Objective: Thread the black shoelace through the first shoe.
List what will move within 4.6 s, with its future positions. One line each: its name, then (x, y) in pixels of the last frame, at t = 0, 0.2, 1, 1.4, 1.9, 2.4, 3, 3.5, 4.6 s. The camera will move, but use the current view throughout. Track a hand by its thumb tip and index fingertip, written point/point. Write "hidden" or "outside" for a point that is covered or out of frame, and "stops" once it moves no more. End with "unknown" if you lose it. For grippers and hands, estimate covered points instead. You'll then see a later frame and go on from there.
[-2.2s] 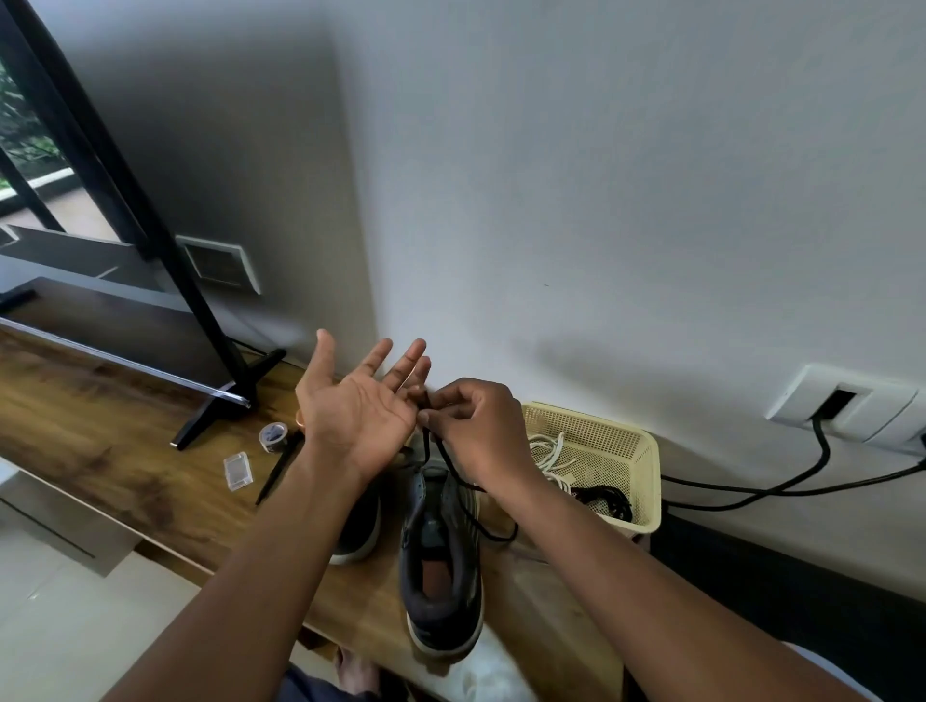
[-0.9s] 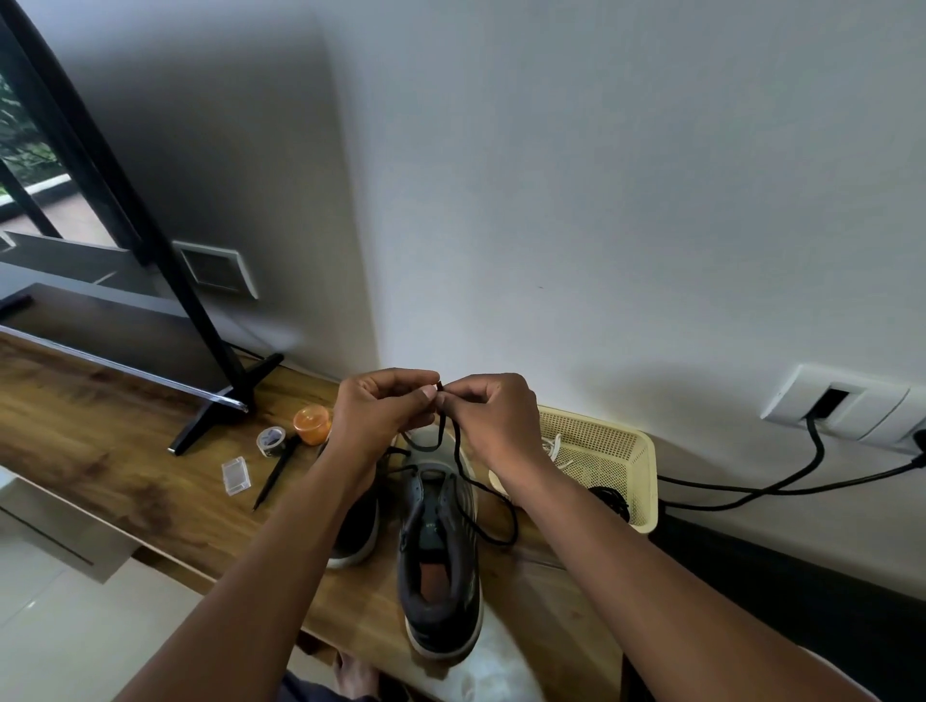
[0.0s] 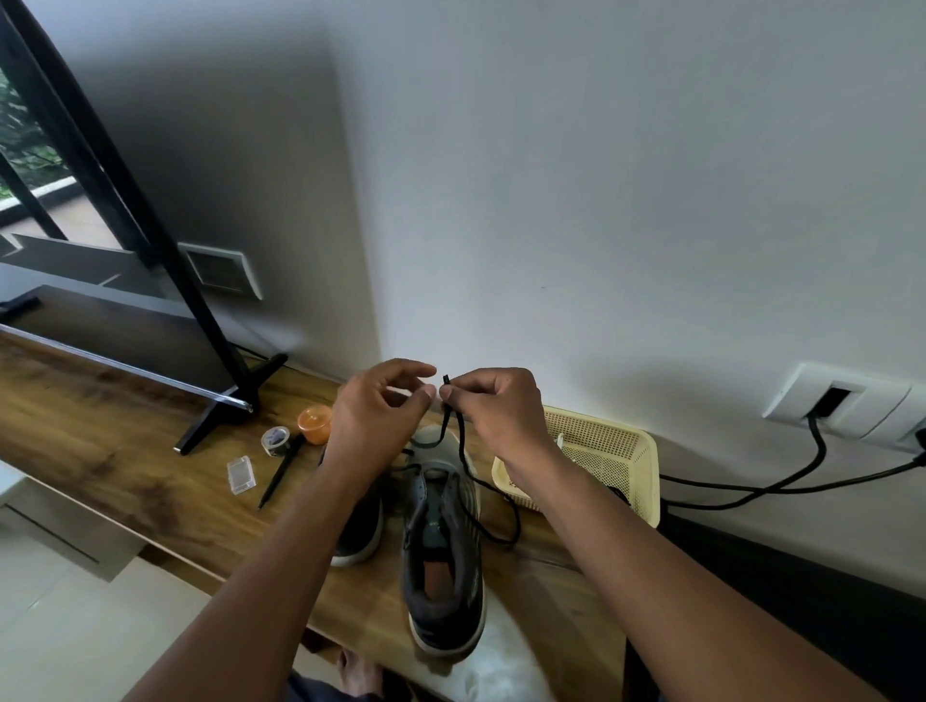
black shoelace: (462, 441) (463, 420) (438, 321) (436, 278) (411, 239) (410, 194) (451, 379) (471, 521) (485, 540)
gray sneaker: (441, 547) (441, 547) (439, 561) (431, 565) (441, 554) (443, 552) (442, 548) (442, 548) (441, 540)
left hand: (429, 386)/(432, 373) (407, 419)/(392, 402) (464, 495)/(442, 455) (438, 486)/(449, 472) (451, 498)/(431, 457) (451, 498)/(434, 452) (429, 474)/(423, 436) (452, 445)/(467, 432) (405, 470)/(402, 489)
right hand: (437, 389)/(442, 391) (444, 360)/(441, 368) (431, 149)/(424, 163) outside/(424, 15) outside outside (447, 189)/(445, 208) (442, 418)/(445, 417) (446, 450)/(440, 440)

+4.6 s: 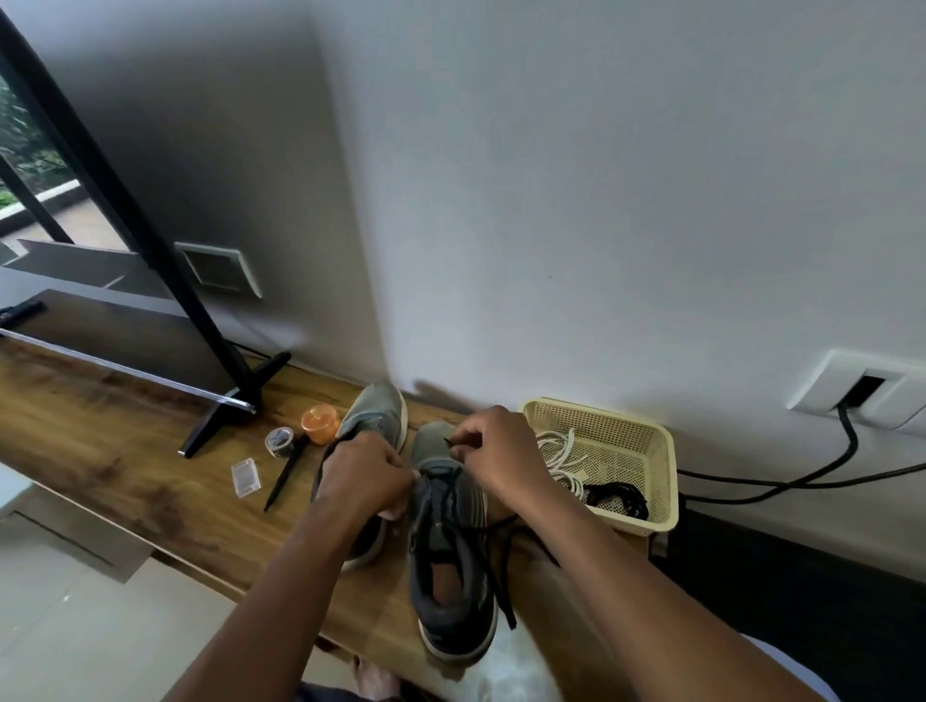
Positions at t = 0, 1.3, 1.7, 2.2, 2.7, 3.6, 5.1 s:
black shoelace: (495, 543) (499, 585) (501, 586) (502, 590) (499, 592) (516, 526) (386, 453)
left hand: (410, 472)/(407, 492) (393, 500)/(422, 493) (393, 501)/(420, 495) (395, 501)/(426, 489) (391, 497)/(418, 482) (410, 471)/(414, 475) (320, 388)/(325, 414)
right hand: (453, 450)/(446, 440) (438, 477)/(429, 474) (440, 486)/(435, 480) (446, 480)/(445, 474) (437, 487)/(437, 480) (420, 470)/(418, 460) (435, 487)/(453, 443)

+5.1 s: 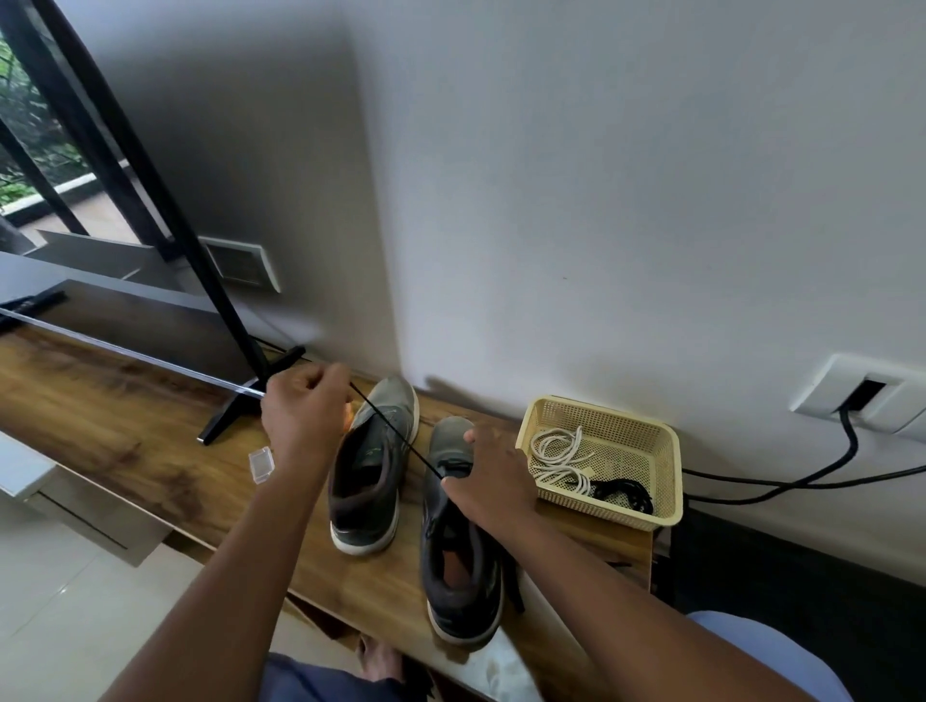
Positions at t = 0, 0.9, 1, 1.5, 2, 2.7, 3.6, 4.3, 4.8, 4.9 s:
black shoelace: (405, 441) (439, 467) (426, 460) (443, 466) (446, 462) (448, 462) (455, 480) (461, 473) stops
gray sneaker: (460, 538) (459, 536) (459, 533) (457, 534) (456, 530) (455, 528) (448, 522) stops
left hand: (344, 377)/(348, 402) (410, 434)/(407, 446) (385, 416)/(385, 430) (410, 442)/(428, 432) (426, 469)/(420, 471) (430, 465)/(422, 468) (435, 463)/(446, 449) (429, 456)/(418, 469) (417, 458)/(417, 460) (418, 456)/(421, 450)
right hand: (447, 477)/(465, 436) (468, 523)/(496, 508) (464, 525)/(493, 509) (444, 492)/(487, 480) (465, 498)/(485, 500) (457, 485)/(483, 487) (476, 509)/(475, 515) (496, 496)/(497, 503) (500, 498)/(496, 502) (498, 488)/(494, 494)

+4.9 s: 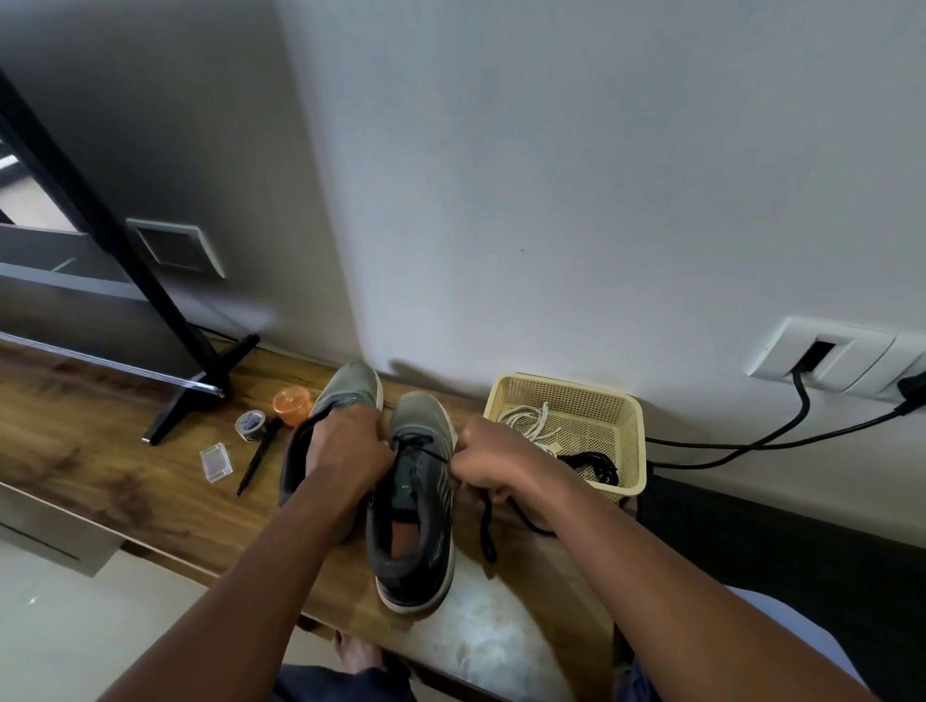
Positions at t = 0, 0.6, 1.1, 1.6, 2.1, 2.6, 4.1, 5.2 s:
black shoelace: (427, 453) (406, 408) (399, 397) (420, 414) (418, 421) (418, 424) (429, 443) (429, 445)
left hand: (380, 443)/(383, 437) (358, 421)/(376, 387) (340, 392)/(343, 405) (410, 394)/(416, 421) (407, 412)/(423, 374) (404, 415)/(408, 415) (412, 440)/(413, 443) (419, 448)/(419, 453)
right hand: (462, 471)/(459, 477) (449, 393)/(456, 425) (451, 389)/(461, 426) (430, 393)/(442, 429) (444, 419)/(437, 421) (434, 411)/(439, 413) (449, 461)/(437, 455) (454, 461)/(437, 452)

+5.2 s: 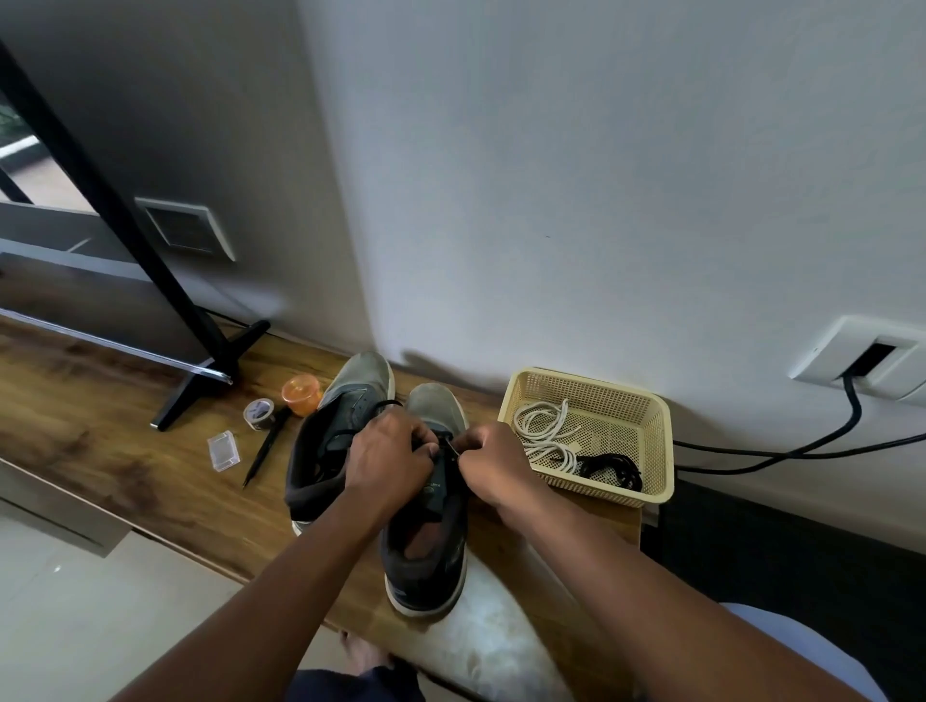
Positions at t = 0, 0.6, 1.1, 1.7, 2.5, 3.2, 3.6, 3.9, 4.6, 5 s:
black shoelace: (441, 441) (438, 440) (437, 453) (450, 454) (458, 468) (476, 445) (508, 452) (536, 452) (533, 448) (507, 459)
gray sneaker: (427, 510) (426, 510) (422, 514) (427, 522) (430, 526) (428, 524) (428, 524) (428, 525) (433, 527) (436, 532)
left hand: (431, 444)/(431, 450) (434, 443)/(435, 451) (437, 479)/(451, 446) (466, 493)/(454, 438) (469, 492)/(446, 451) (465, 489)/(447, 446) (459, 492)/(444, 448) (455, 496)/(441, 449) (448, 511)/(451, 453) (455, 485)/(440, 432)
right hand: (467, 459)/(450, 449) (455, 448)/(454, 460) (459, 442)/(458, 451) (459, 436)/(465, 439) (475, 464)/(484, 469) (490, 355)/(498, 372) (567, 402)/(573, 398) (635, 399)/(642, 393) (613, 273)/(633, 311) (496, 347)/(503, 374)

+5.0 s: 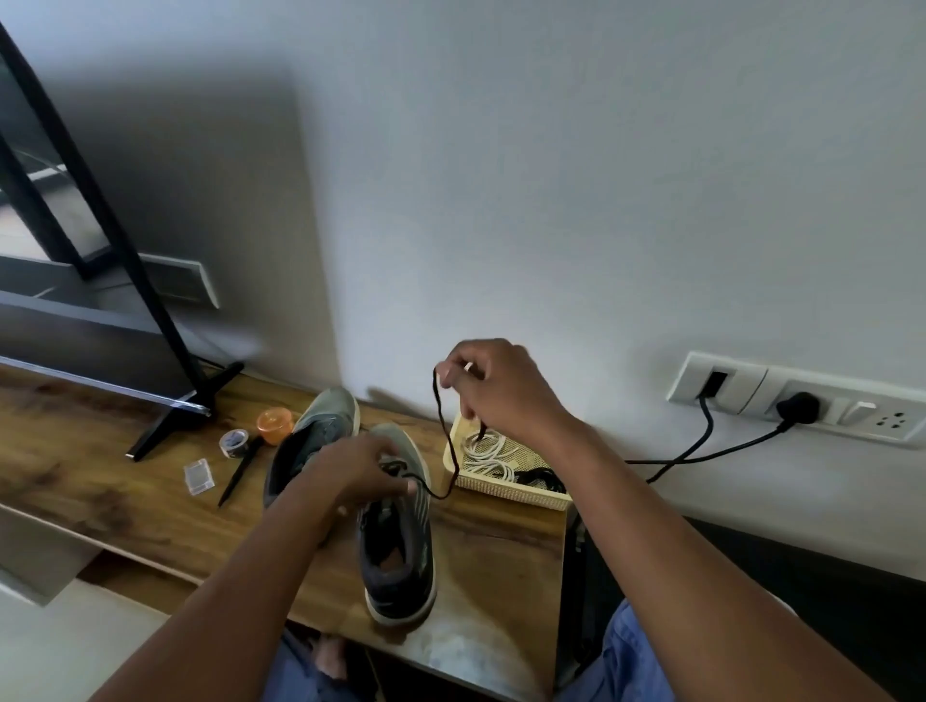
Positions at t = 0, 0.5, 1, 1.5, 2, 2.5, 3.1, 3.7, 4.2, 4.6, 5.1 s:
black shoelace: (450, 449) (417, 478) (428, 475) (427, 481) (427, 486) (422, 478) (449, 510) (456, 531) (453, 515) (450, 524) (446, 557)
left hand: (412, 487)/(400, 448) (383, 435)/(388, 437) (363, 477)/(406, 457) (410, 442)/(413, 436) (399, 423)/(402, 422) (370, 438)/(373, 424) (364, 483)/(360, 481) (363, 474)/(358, 487) (388, 469)/(370, 475) (372, 492)/(366, 492) (348, 494)/(361, 493)
right hand: (442, 367)/(447, 387) (406, 407)/(413, 409) (435, 386)/(417, 392) (402, 422)/(418, 441) (399, 411)/(402, 413) (426, 392)/(424, 395) (429, 454)/(413, 445) (408, 473)/(421, 469) (426, 446)/(407, 449) (399, 469)/(393, 468) (382, 480)/(381, 487)

